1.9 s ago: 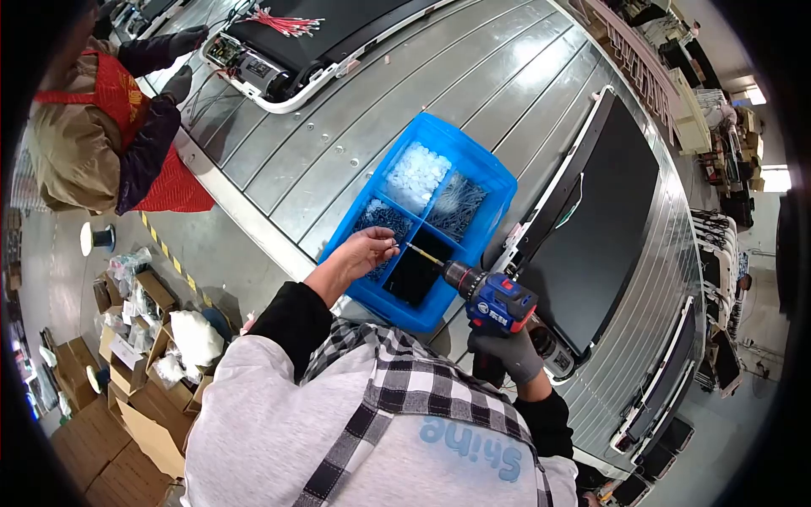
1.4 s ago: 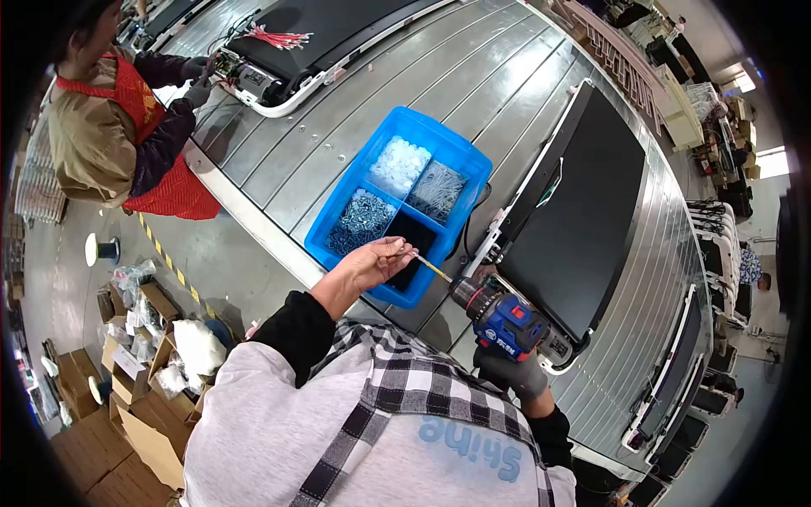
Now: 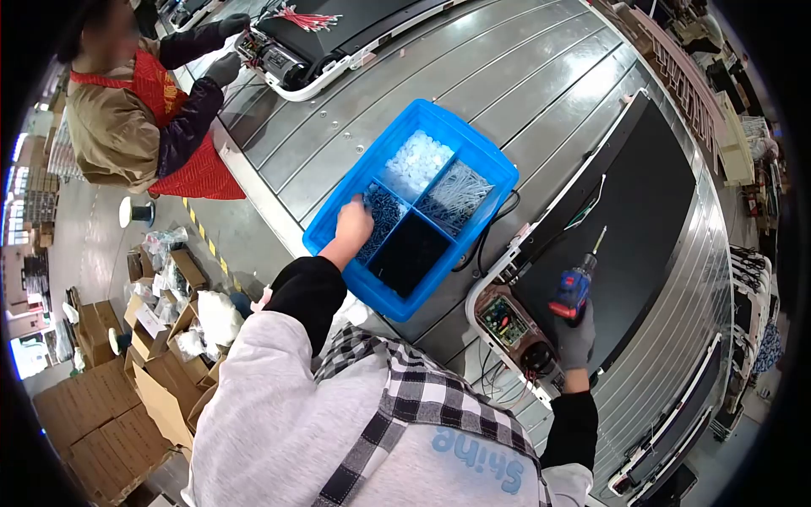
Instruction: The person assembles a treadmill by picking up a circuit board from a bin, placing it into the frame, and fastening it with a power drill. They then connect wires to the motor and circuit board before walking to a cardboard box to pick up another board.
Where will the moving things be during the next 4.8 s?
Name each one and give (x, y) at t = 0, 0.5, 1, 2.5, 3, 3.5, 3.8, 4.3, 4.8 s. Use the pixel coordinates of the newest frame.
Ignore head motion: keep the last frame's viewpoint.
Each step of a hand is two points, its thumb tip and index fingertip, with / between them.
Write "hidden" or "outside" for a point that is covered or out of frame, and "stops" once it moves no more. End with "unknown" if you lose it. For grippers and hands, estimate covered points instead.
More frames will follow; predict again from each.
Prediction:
bundle of colored motor wires: (497, 378) (497, 378) (496, 376) (511, 375) (505, 383) (508, 356) (510, 353) (509, 351) (514, 357)
left hand: (364, 208)/(363, 204) (366, 204)/(364, 204) (486, 308)/(486, 309) (517, 383)/(516, 383) (515, 386)/(511, 387) (519, 356)/(518, 354) stops
right hand: (559, 312)/(580, 297) (581, 329)/(595, 316) (535, 366)/(523, 371) (516, 396)/(508, 398) (522, 391)/(522, 383) (537, 373)/(542, 371) (534, 376)/(536, 371) (529, 367)/(530, 363) (549, 369)/(554, 361)

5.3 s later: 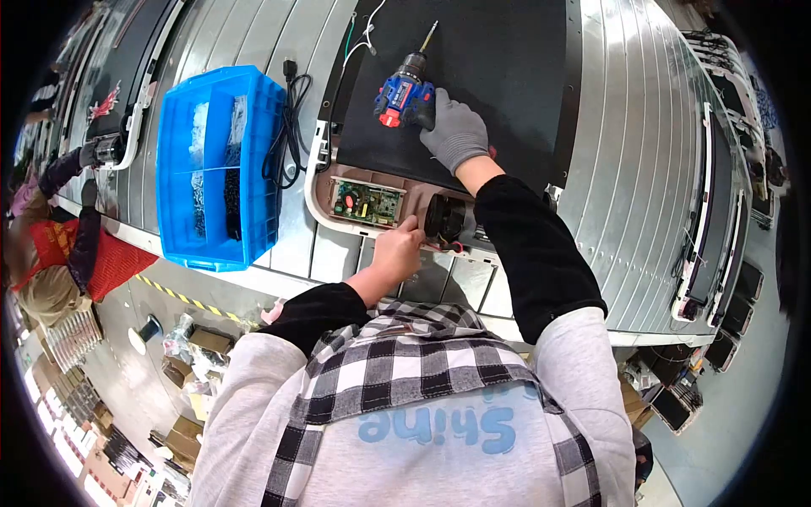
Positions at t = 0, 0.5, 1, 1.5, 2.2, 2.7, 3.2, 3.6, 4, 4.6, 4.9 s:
blue and red cordless drill: (416, 106) (491, 343) (463, 320) (442, 325) (439, 319) (440, 314) (525, 379) (323, 350) (218, 224) (215, 225) (221, 204)
bundle of colored motor wires: (426, 245) (431, 246) (435, 243) (433, 247) (432, 247) (431, 240) (370, 239) stops
left hand: (414, 245)/(417, 244) (413, 246)/(416, 245) (414, 247)/(417, 245) (411, 248)/(419, 243) (413, 246)/(417, 244) (411, 246)/(415, 243) (325, 276)/(309, 247) (244, 283)/(232, 270) (198, 250)/(197, 244) (202, 200)/(211, 203) (189, 231)/(191, 210)
right hand: (428, 130)/(442, 96) (475, 372)/(483, 349) (451, 361)/(461, 342) (448, 358)/(468, 330) (449, 355)/(470, 323) (450, 352)/(468, 323) (505, 400)/(507, 385) (326, 376)/(320, 357) (223, 249)/(231, 242) (225, 272)/(228, 251) (226, 234)/(237, 227)

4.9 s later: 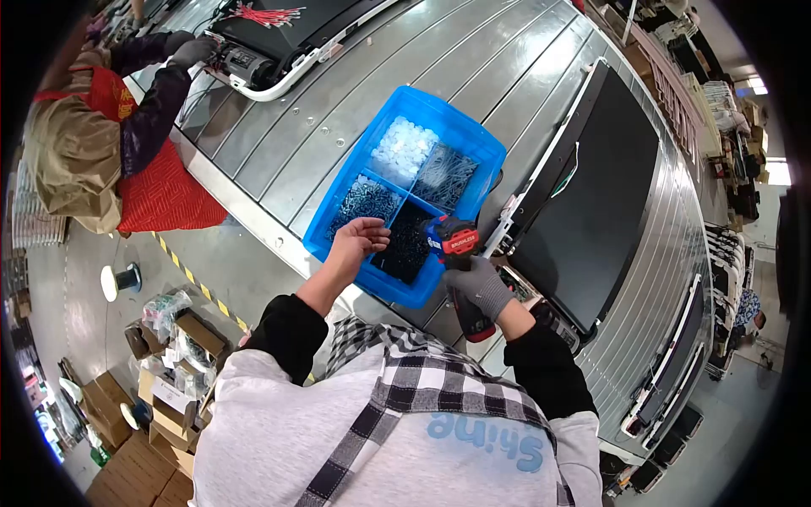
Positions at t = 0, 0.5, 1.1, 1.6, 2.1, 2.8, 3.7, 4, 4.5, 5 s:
blue and red cordless drill: (456, 251) (525, 319) (566, 415) (574, 415) (561, 392) (548, 359) (543, 349) (553, 360) (572, 398) (556, 401)
left hand: (372, 243)/(384, 224) (410, 259)/(423, 256) (493, 319)/(502, 325) (522, 331)/(524, 344) (508, 295)/(504, 296) (509, 292)/(514, 279) (509, 294)/(514, 279) (508, 292)/(514, 278) (496, 338)/(500, 332) (487, 330)/(490, 321)
right hand: (449, 278)/(451, 275) (511, 357)/(504, 339) (542, 440)/(550, 413) (552, 439)/(558, 417) (544, 410)/(552, 396) (539, 383)/(539, 377) (545, 370)/(550, 362) (550, 385)/(553, 373) (559, 414)/(561, 405) (533, 421)/(541, 406)

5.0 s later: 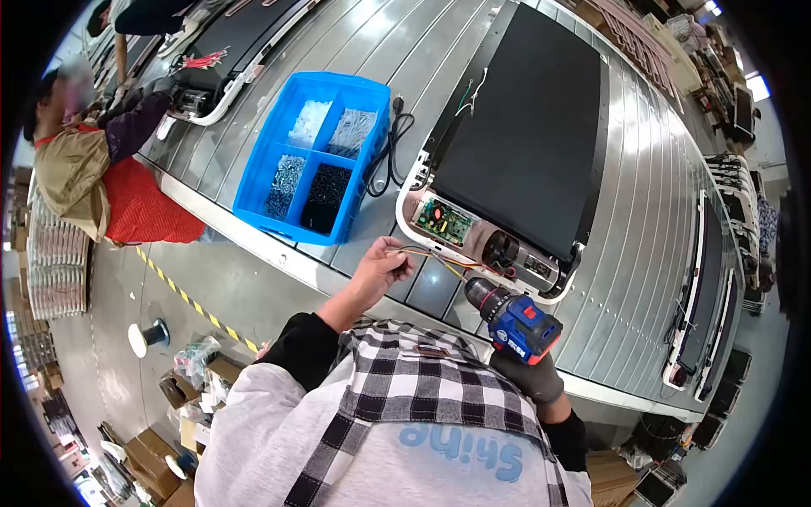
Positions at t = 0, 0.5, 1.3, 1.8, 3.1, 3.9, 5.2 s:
blue and red cordless drill: (520, 327) (499, 317) (508, 321) (485, 217) (507, 262) (499, 291) (429, 210)
left hand: (402, 252)/(406, 244) (405, 223)/(414, 231) (425, 232)/(433, 242) (418, 237)/(425, 233) (399, 228)/(407, 231) (407, 242)/(415, 247) (377, 238)/(384, 241)
right hand: (496, 361)/(498, 335) (468, 354)/(474, 320) (497, 346)/(494, 330) (483, 247)/(487, 241) (498, 304)/(487, 273) (494, 322)/(485, 294) (442, 230)/(456, 224)

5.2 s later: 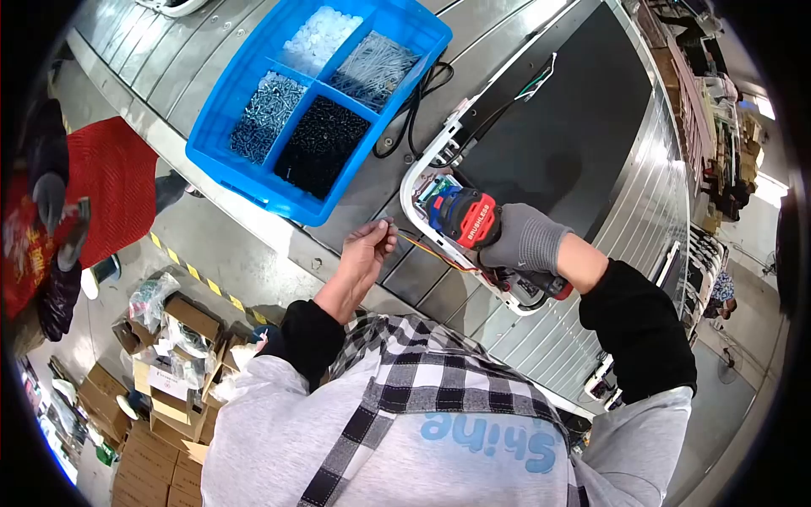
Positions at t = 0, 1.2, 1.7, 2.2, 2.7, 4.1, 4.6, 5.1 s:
blue and red cordless drill: (471, 223) (537, 316) (537, 262) (531, 251) (549, 280) (539, 437) (563, 442) (579, 432)
blue four-compartment parts bin: (317, 91) (317, 91) (317, 91) (328, 88) (300, 86) (511, 337) (591, 356) (587, 346)
left hand: (383, 220)/(390, 225) (455, 260)/(462, 262) (296, 157)/(308, 155) (296, 149)/(289, 126) (248, 161)/(246, 163) (481, 384)/(479, 374) (567, 399)/(565, 395) (597, 375)/(603, 373)
right hand: (486, 259)/(496, 248) (525, 345)/(522, 330) (528, 291)/(525, 286) (532, 277)/(530, 274) (544, 309)/(543, 300) (528, 442)/(532, 435) (556, 445)/(558, 440) (570, 434)/(570, 430)

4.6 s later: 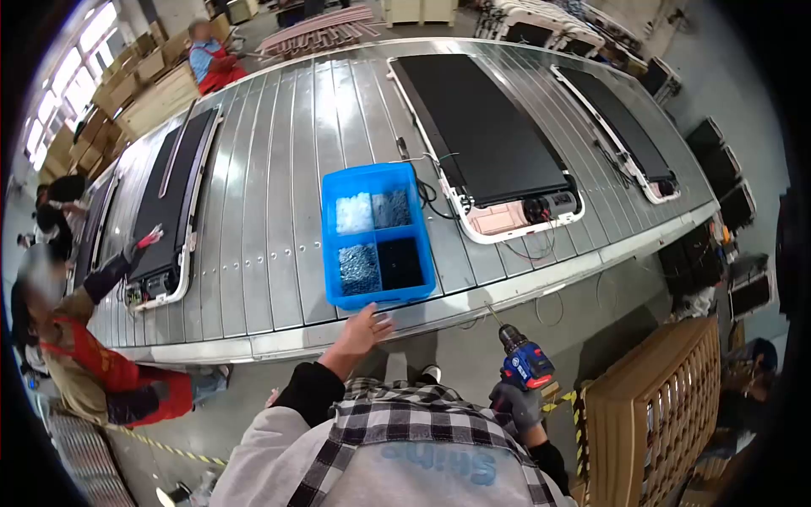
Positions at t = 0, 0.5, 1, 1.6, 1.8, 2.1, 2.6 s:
blue and red cordless drill: (526, 366) (546, 316) (403, 244) (430, 308) hidden hidden hidden
left hand: (377, 313)/(379, 310) (375, 237)/(374, 224) (368, 269)/(363, 264) (554, 452)/(557, 450) (547, 432)/(547, 429) (553, 459)/(551, 457) (600, 437)/(597, 435)
right hand: (501, 388)/(502, 374) (516, 342)/(514, 335) (404, 251)/(404, 253) (384, 341)/(399, 330) (419, 457)/(423, 437) (484, 502)/(474, 494) outside

